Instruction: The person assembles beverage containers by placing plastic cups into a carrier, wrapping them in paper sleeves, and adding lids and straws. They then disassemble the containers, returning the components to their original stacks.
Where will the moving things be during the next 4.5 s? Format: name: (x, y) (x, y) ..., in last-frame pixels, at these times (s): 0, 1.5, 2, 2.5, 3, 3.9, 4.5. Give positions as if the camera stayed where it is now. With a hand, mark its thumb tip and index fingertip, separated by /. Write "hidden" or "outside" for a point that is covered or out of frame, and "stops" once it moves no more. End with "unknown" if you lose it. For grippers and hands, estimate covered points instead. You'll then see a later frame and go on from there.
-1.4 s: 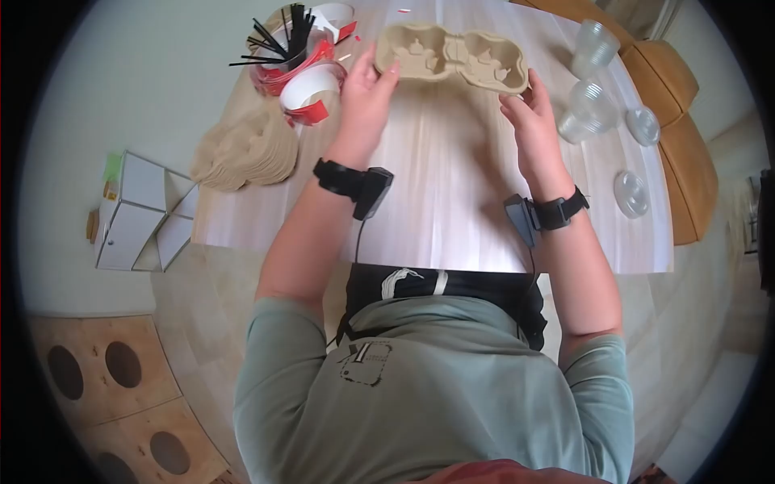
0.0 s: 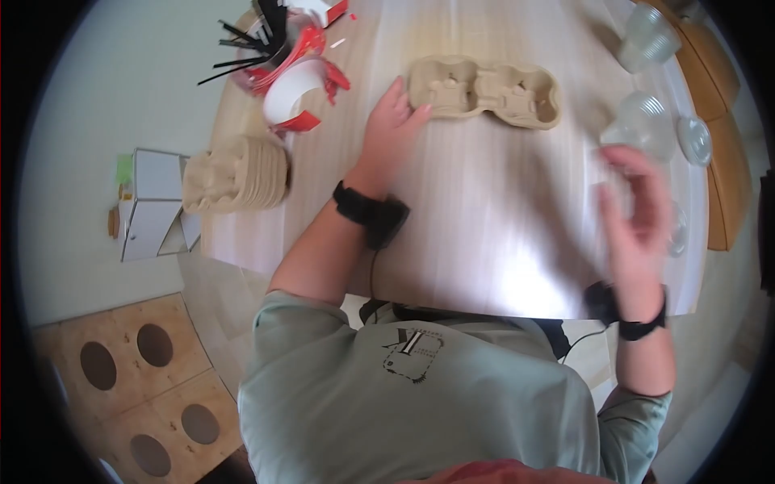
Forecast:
clear plastic cup: (642, 123) (631, 148) (490, 185) (487, 170) (489, 175) (490, 172) (480, 176)
clear plastic lid: (674, 230) (674, 230) (674, 230) (674, 230) (671, 217) (523, 195) (465, 174)
left hand: (426, 105)/(398, 79) (404, 95)/(349, 63) (497, 221)/(503, 133) (485, 212)/(490, 132) (485, 216)/(490, 137) (486, 209)/(487, 136) (490, 213)/(502, 151)
right hand: (604, 190)/(610, 149) (645, 166)/(723, 91) (471, 233)/(488, 134) (681, 214)/(711, 190) (666, 223)/(687, 195) (518, 231)/(532, 136) (463, 208)/(432, 144)

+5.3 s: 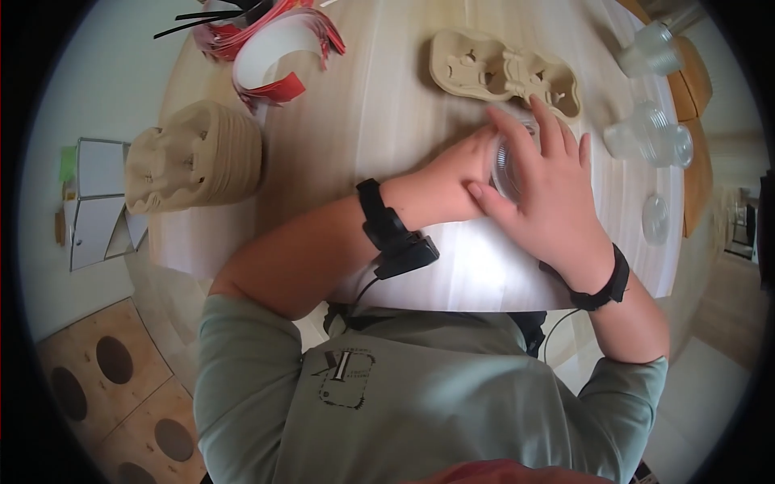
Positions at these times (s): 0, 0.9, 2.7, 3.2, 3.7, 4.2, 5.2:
clear plastic cup: (511, 161) (521, 170) (525, 169) (523, 167) (524, 168) (530, 162) (544, 177)
clear plastic lid: (523, 157) (530, 168) (530, 167) (529, 167) (530, 166) (538, 160) (552, 177)
black straw: hidden hidden hidden (628, 157) (563, 154) (551, 139) (561, 158)
red and white paper sleeve: (272, 54) (272, 54) (272, 54) (272, 54) (272, 54) (272, 54) (280, 37)
left hand: (515, 201)/(524, 127) (530, 213)/(533, 137) (532, 211)/(534, 130) (525, 211)/(525, 128) (531, 213)/(523, 123) (530, 209)/(534, 106) (286, 78)/(280, 75)
right hand: (481, 187)/(501, 112) outside unknown

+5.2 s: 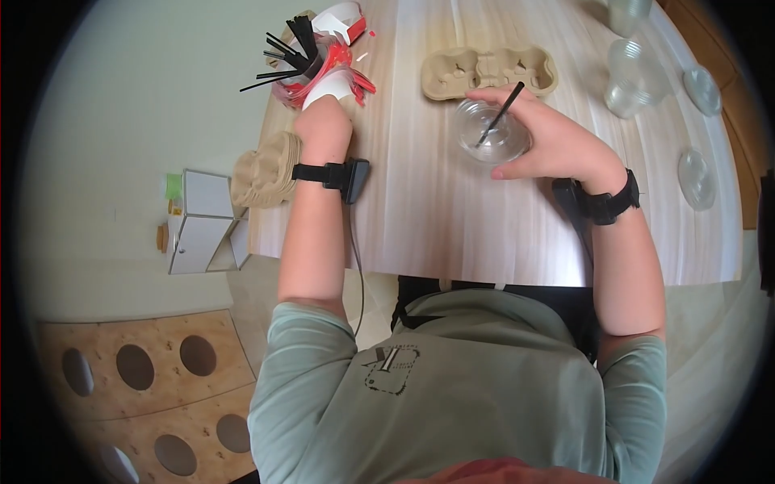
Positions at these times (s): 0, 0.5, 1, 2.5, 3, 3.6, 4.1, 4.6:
clear plastic cup: (490, 133) (488, 134) (486, 133) (488, 131) (538, 100) (508, 93) (478, 140) (478, 141)
clear plastic lid: (493, 129) (489, 130) (488, 130) (490, 127) (542, 86) (517, 79) (480, 133) (483, 133)
black straw: (500, 114) (498, 114) (499, 114) (500, 106) (557, 73) (545, 67) (500, 113) (495, 116)
red and white paper sleeve: (329, 88) (333, 84) (340, 80) (375, 36) (451, 116) (418, 131) (449, 165) (461, 166)
left hand: (334, 114)/(331, 113) (321, 102)/(323, 100) (332, 101)/(331, 85) (354, 25)/(362, 17) (447, 103)/(455, 97) (421, 179)/(395, 113) (459, 200)/(439, 111) (453, 216)/(435, 118)
right hand: (501, 171)/(474, 95) (503, 171)/(474, 99) (503, 171)/(474, 102) (497, 166)/(473, 96) (552, 132)/(529, 61) (534, 132)/(512, 37) (497, 176)/(466, 113) (496, 174)/(471, 96)

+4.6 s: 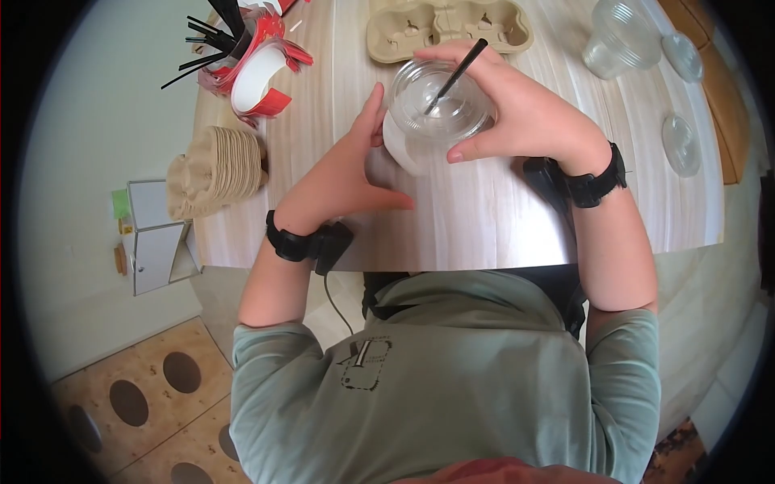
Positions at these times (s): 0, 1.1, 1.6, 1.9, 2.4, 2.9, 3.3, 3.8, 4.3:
clear plastic cup: (436, 109) (441, 106) (442, 97) (438, 89) (445, 84) stops
clear plastic lid: (441, 98) (443, 99) (438, 77) (428, 64) (434, 57) (434, 55) (434, 56) (436, 55) (439, 50)
black straw: (455, 76) (459, 76) (438, 58) (426, 50) (432, 49) stops
red and white paper sleeve: (414, 139) (443, 123) (450, 113) (447, 104) (452, 96) (453, 94) (451, 95) (451, 102) (456, 97)
left hand: (411, 200)/(378, 86) (447, 154)/(436, 83) (444, 136)/(436, 78) (439, 121)/(429, 86) (449, 119)/(440, 85) (455, 115)/(445, 97) (455, 116)/(442, 93) (436, 96)/(442, 88) (451, 94)/(438, 78)
right hand: (461, 148)/(423, 53) (460, 152)/(451, 102) (463, 123)/(459, 68) (453, 126)/(456, 82) (454, 108)/(466, 41) (467, 99)/(480, 18) (463, 104)/(465, 24) (467, 88)/(451, 59) (460, 94)/(460, 34)

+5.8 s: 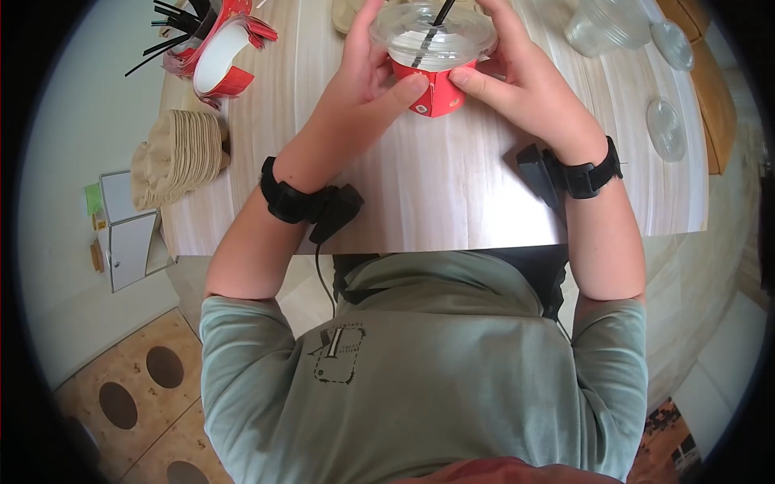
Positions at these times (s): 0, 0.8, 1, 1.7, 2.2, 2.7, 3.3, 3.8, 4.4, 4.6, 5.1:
clear plastic cup: (432, 59) (430, 65) (425, 66) outside stops
clear plastic lid: (434, 33) (431, 56) (428, 58) outside stops
black straw: (436, 24) (452, 31) (451, 35) (397, 2) outside outside stops
red and white paper sleeve: (431, 87) (427, 86) (423, 86) (369, 1) (376, 10) stops
clear plastic cup: (610, 19) (610, 19) (610, 19) (610, 19) (610, 19) (610, 19) (610, 19) (606, 6) (477, 31) (424, 77) (442, 86)
left hand: (423, 79)/outside (438, 105)/(402, 27) (427, 106)/(401, 33) outside (371, 2)/outside (371, 10)/outside (356, 7)/outside (420, 88)/(428, 76) (431, 108)/(400, 15) (439, 125)/(416, 25) (439, 133)/(435, 48)
right hand: (452, 74)/outside (451, 98)/(423, 26) (451, 101)/(418, 32) outside (383, 2)/outside (397, 4)/outside outside outside (467, 67)/outside (414, 118)/(412, 3) (624, 83)/(640, 47)

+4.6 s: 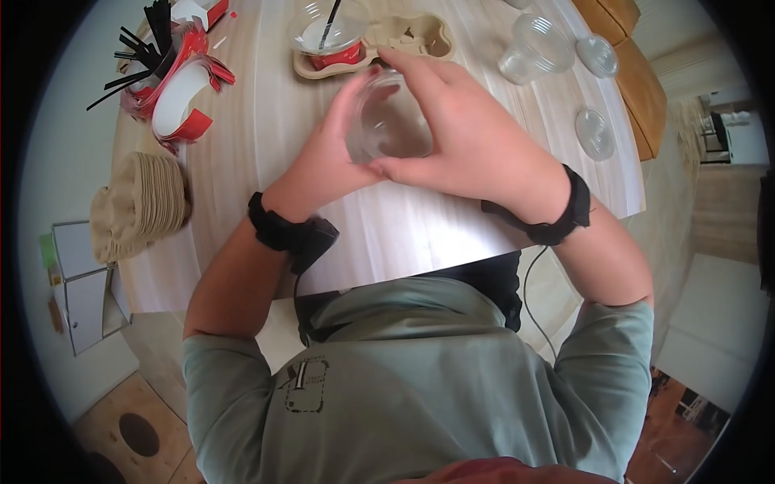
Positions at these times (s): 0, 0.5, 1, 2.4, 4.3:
clear plastic lid: (595, 133) (595, 133) (593, 127) (378, 123) hidden
left hand: (401, 163)/(379, 72) (399, 171)/(393, 92) (403, 170)/(394, 93) (403, 166)/(400, 95) (394, 126)/(409, 99)
right hand: (386, 158)/(386, 54) (558, 107)/(571, 73) (585, 138)/(601, 104) (414, 182)/(368, 103) (370, 146)/(333, 98)

